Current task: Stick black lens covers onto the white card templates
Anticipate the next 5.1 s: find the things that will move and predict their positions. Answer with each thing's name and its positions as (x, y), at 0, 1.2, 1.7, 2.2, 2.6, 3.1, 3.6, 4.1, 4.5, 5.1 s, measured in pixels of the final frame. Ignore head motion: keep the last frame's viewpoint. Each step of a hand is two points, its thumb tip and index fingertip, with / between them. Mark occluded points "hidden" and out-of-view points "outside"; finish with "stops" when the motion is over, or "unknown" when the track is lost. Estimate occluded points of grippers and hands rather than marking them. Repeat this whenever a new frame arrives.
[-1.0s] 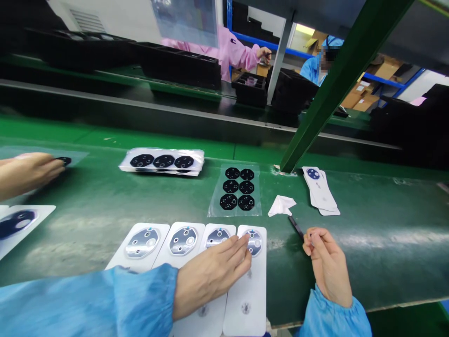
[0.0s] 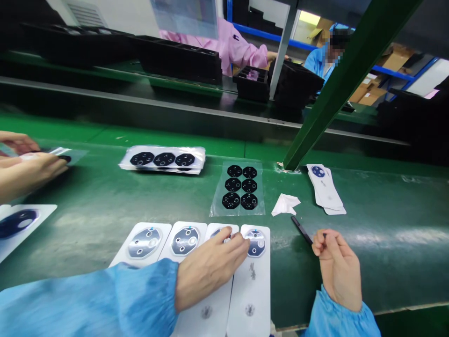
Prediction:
left hand: (236, 253)/(246, 246) (234, 275)/(242, 268) unknown
right hand: (327, 233)/(322, 235) (313, 233)/(312, 234) (259, 243)/(255, 244) (259, 239)/(250, 242) (260, 238)/(250, 240) (260, 237)/(250, 239) (258, 238)/(250, 242) (257, 239)/(250, 244) (260, 231)/(256, 238) (271, 225)/(269, 238)

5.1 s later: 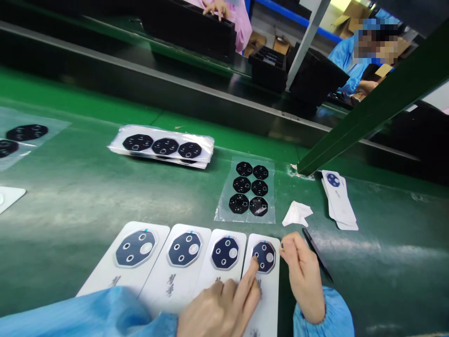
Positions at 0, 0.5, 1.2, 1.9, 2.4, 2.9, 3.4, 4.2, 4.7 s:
left hand: (240, 298)/(251, 280) (240, 297)/(250, 282) (240, 302)/(250, 281) (242, 298)/(251, 281) (242, 297)/(251, 282) (240, 295)/(251, 280) (239, 289)/(251, 280) (250, 253)/(254, 256) (259, 239)/(254, 248)
right hand: (286, 240)/(282, 254) (273, 252)/(268, 252) (271, 252)/(263, 253) (271, 257)/(258, 255) (271, 257)/(257, 255) (270, 253)/(256, 254) (286, 242)/(281, 254) (275, 255)/(272, 255) (275, 254)/(270, 255)

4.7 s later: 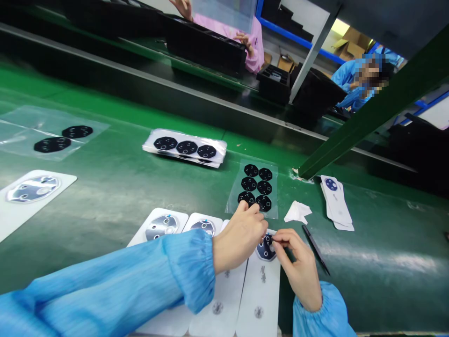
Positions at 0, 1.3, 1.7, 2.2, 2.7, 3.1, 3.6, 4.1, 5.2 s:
left hand: (263, 230)/(258, 239) (262, 231)/(258, 237) (223, 225)/(220, 243) (214, 270)/(222, 268) (215, 270)/(224, 268) (219, 279)/(228, 269) (220, 280)/(230, 268) (218, 277)/(231, 266) (212, 257)/(218, 260)
right hand: (277, 243)/(273, 244) (279, 239)/(274, 243) (297, 238)/(292, 248) (285, 239)/(285, 237) (284, 239)/(284, 238) (258, 249)/(252, 246) (245, 246)/(232, 247) (245, 245)/(233, 248) (250, 236)/(244, 239)

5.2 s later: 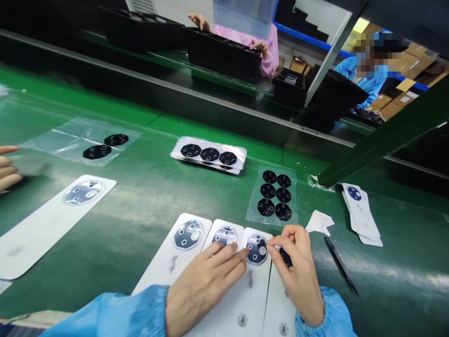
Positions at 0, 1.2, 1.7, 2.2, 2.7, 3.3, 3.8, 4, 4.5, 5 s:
left hand: (239, 267)/(243, 269) (238, 269)/(244, 269) (239, 270)/(243, 270) (240, 269)/(243, 270) (237, 273)/(243, 267) (236, 273)/(241, 266) (238, 272)/(242, 266) (238, 272)/(241, 266) (238, 269)/(241, 267) (219, 317)/(229, 303)
right hand: (274, 246)/(268, 249) (262, 242)/(252, 248) (263, 242)/(252, 249) (267, 237)/(260, 244) (278, 232)/(275, 246) (263, 244)/(257, 248) (261, 244)/(257, 251) (260, 246)/(256, 253) (264, 231)/(264, 239) (285, 235)/(282, 243)

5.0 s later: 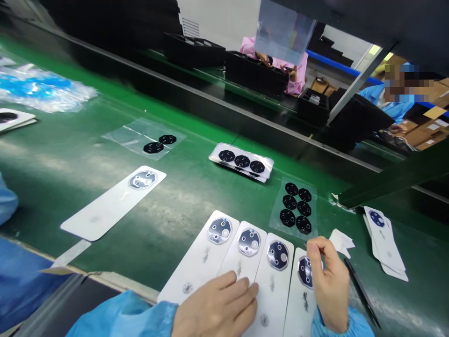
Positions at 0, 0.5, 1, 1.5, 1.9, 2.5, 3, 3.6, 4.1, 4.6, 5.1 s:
left hand: (252, 307)/(255, 300) (232, 271)/(239, 269) (230, 272)/(239, 269) (230, 272)/(240, 267) (230, 271)/(240, 267) (233, 270)/(239, 267) (233, 270)/(239, 268) (232, 270)/(239, 266) (233, 270)/(240, 266) (235, 271)/(239, 270) (234, 270)/(239, 270)
right hand: (311, 245)/(306, 253) (285, 263)/(285, 263) (263, 254)/(259, 256) (256, 251)/(249, 254) (258, 239)/(256, 247) (261, 248)/(255, 252) (255, 246)/(249, 252) (254, 248)/(249, 253) (254, 245)/(250, 253) (267, 236)/(263, 243) (269, 239)/(267, 251)

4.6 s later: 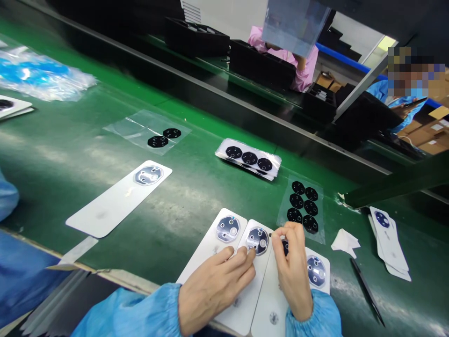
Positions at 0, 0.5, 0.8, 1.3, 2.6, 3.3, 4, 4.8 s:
left hand: (245, 269)/(248, 268) (245, 269)/(248, 268) (244, 270)/(248, 269) (244, 271)/(249, 268) (246, 279)/(254, 270) (253, 285)/(259, 269) (252, 286)/(259, 268) (237, 259)/(247, 257)
right hand: (277, 235)/(273, 242) (279, 239)/(276, 250) (274, 243)/(273, 239) (276, 244)/(273, 242) (272, 241)/(270, 240) (266, 243)/(257, 250) (265, 242)/(256, 247) (284, 230)/(282, 230)

